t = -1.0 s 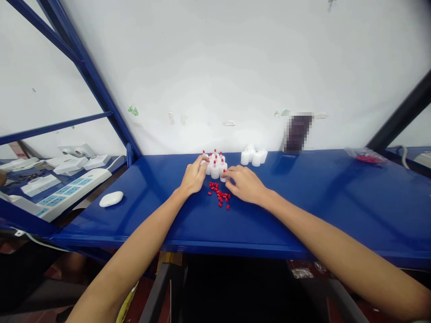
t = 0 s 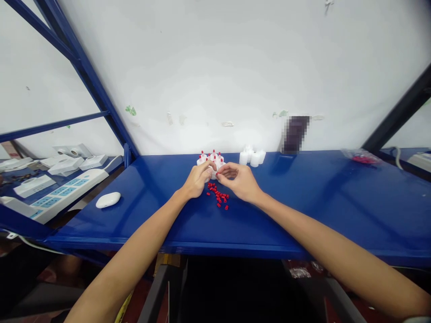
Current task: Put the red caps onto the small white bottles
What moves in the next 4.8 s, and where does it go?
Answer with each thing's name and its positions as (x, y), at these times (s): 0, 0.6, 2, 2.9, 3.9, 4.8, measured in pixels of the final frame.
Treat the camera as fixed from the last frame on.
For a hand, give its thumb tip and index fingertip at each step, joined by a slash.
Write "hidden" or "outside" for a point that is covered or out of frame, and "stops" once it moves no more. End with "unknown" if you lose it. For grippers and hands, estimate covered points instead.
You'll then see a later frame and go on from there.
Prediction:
small white bottle: (255, 160) (255, 160) (255, 160) (233, 163) (216, 175) (217, 172)
left hand: (213, 168)/(216, 173) (209, 173)/(206, 164) (204, 162)/(205, 169) (205, 160)/(212, 168) (207, 157)/(215, 160) (219, 163)/(222, 174)
right hand: (218, 177)/(217, 175) (219, 183)/(211, 178) (255, 155)/(260, 148) (228, 171)/(232, 159) (213, 183)/(216, 169) (212, 180)/(220, 170)

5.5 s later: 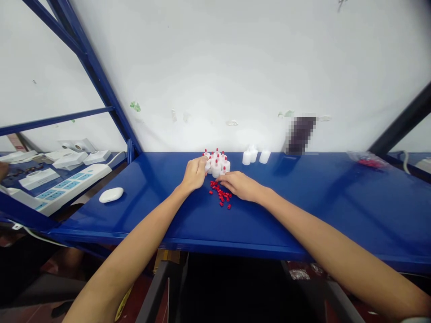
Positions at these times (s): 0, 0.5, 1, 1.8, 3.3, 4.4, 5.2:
small white bottle: (207, 166) (211, 168) (213, 170) (224, 173) hidden hidden hidden
left hand: (204, 158)/(207, 171) (212, 161)/(211, 174) (217, 166)/(216, 176) (213, 162)/(210, 176) (219, 172)/(222, 175) (214, 170)/(215, 171) (203, 157)/(206, 165)
right hand: (222, 183)/(215, 184) (222, 174)/(221, 174) (222, 172)/(220, 172) (228, 171)/(221, 169) (222, 186)/(217, 187) (219, 184)/(213, 179) (227, 179)/(220, 178)

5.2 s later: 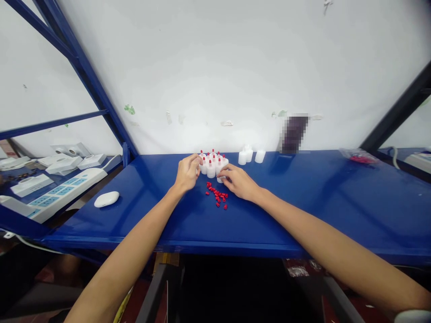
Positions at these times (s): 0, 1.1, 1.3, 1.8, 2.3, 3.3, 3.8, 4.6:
small white bottle: (201, 167) (209, 174) (209, 175) (205, 175) (221, 175) stops
left hand: (199, 158)/(202, 166) (210, 162)/(216, 168) (214, 167)/(218, 169) (209, 164)/(213, 161) (208, 172)/(208, 176) (205, 185)/(205, 187) (208, 192)/(203, 192) (207, 193)/(204, 193)
right hand: (224, 179)/(216, 179) (214, 171)/(215, 171) (213, 173)/(212, 173) (214, 186)/(204, 177) (227, 177)/(217, 171) (221, 183)/(217, 186) (220, 185)/(215, 185) (220, 186)/(216, 189)

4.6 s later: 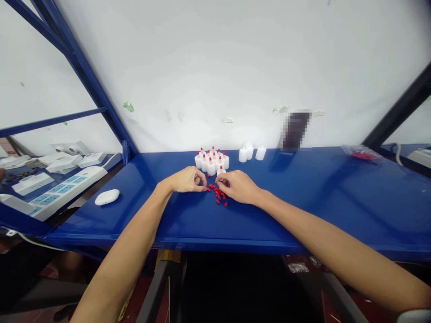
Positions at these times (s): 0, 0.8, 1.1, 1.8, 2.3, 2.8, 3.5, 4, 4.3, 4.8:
small white bottle: hidden (206, 179) (210, 175) (208, 172) (221, 173) (219, 172) hidden hidden hidden hidden
small white bottle: (242, 155) (242, 155) (242, 155) (242, 155) (242, 155) (242, 155) (242, 155) (240, 164) (219, 165) (209, 172)
small red cap: (208, 189) (211, 177) (211, 173) (211, 164) (222, 164) (219, 163) hidden hidden hidden hidden
left hand: (207, 191)/(204, 190) (214, 169)/(223, 163) (214, 176)/(223, 162) (208, 160)/(214, 151) (207, 177)/(209, 177) (210, 179)/(213, 178) (191, 161)/(197, 164) (200, 158)/(207, 168) (208, 158)/(219, 154) (202, 148)/(219, 153)
right hand: (220, 183)/(216, 186) (215, 177)/(210, 174) (215, 176)/(209, 173) (218, 177)/(206, 168) (228, 174)/(218, 170) (225, 177)/(216, 170) (244, 162)/(239, 153) (237, 167)/(231, 160) (219, 173)/(215, 159) (210, 190)/(202, 163)

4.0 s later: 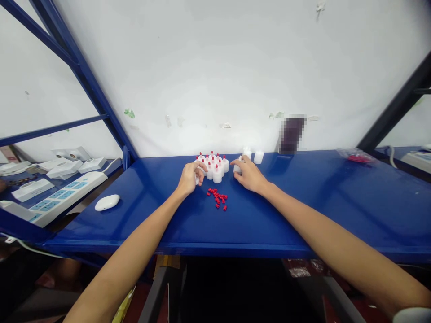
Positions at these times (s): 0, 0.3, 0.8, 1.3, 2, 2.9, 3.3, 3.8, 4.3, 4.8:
small white bottle: (238, 168) (217, 170) (208, 177) (211, 173) (216, 169) (215, 171) (215, 171) (215, 170) (212, 174) (202, 172)
left hand: (199, 163)/(206, 172) (206, 163)/(217, 159) (201, 154)/(217, 158) (203, 155)/(216, 153) (212, 162)/(217, 159) (212, 162)/(218, 162) (210, 162)/(216, 164) (223, 177)/(216, 163) (207, 162)/(216, 174) (200, 161)/(207, 174)
right hand: (236, 171)/(229, 164) (217, 177)/(213, 164) (209, 194)/(201, 168) (215, 185)/(208, 162) (212, 186)/(212, 156) (214, 185)/(210, 160) (215, 183)/(210, 160) (216, 178)/(210, 161) (211, 184)/(205, 167) (218, 183)/(212, 178)

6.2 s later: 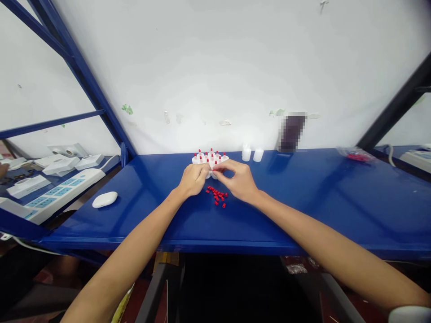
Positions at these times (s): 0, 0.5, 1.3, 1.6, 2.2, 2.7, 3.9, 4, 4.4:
small white bottle: (207, 170) (206, 172) (208, 171) (211, 172) (224, 177) (222, 173) hidden hidden hidden
small red cap: (213, 170) (214, 169) hidden hidden (225, 171) (223, 169) hidden hidden hidden
left hand: (208, 167)/(208, 178) (219, 173)/(211, 180) (209, 164)/(207, 178) (211, 163)/(212, 177) (217, 174)/(219, 174) (215, 173)/(216, 181) (210, 166)/(208, 184) (213, 169)/(211, 184) (206, 168)/(203, 178)
right hand: (216, 172)/(213, 172) (217, 177)/(211, 170) (217, 180)/(214, 176) (220, 175)/(212, 170) (232, 180)/(223, 177) (230, 181)/(224, 183) (216, 176)/(215, 176) (215, 177)/(213, 177) (214, 186)/(207, 180)

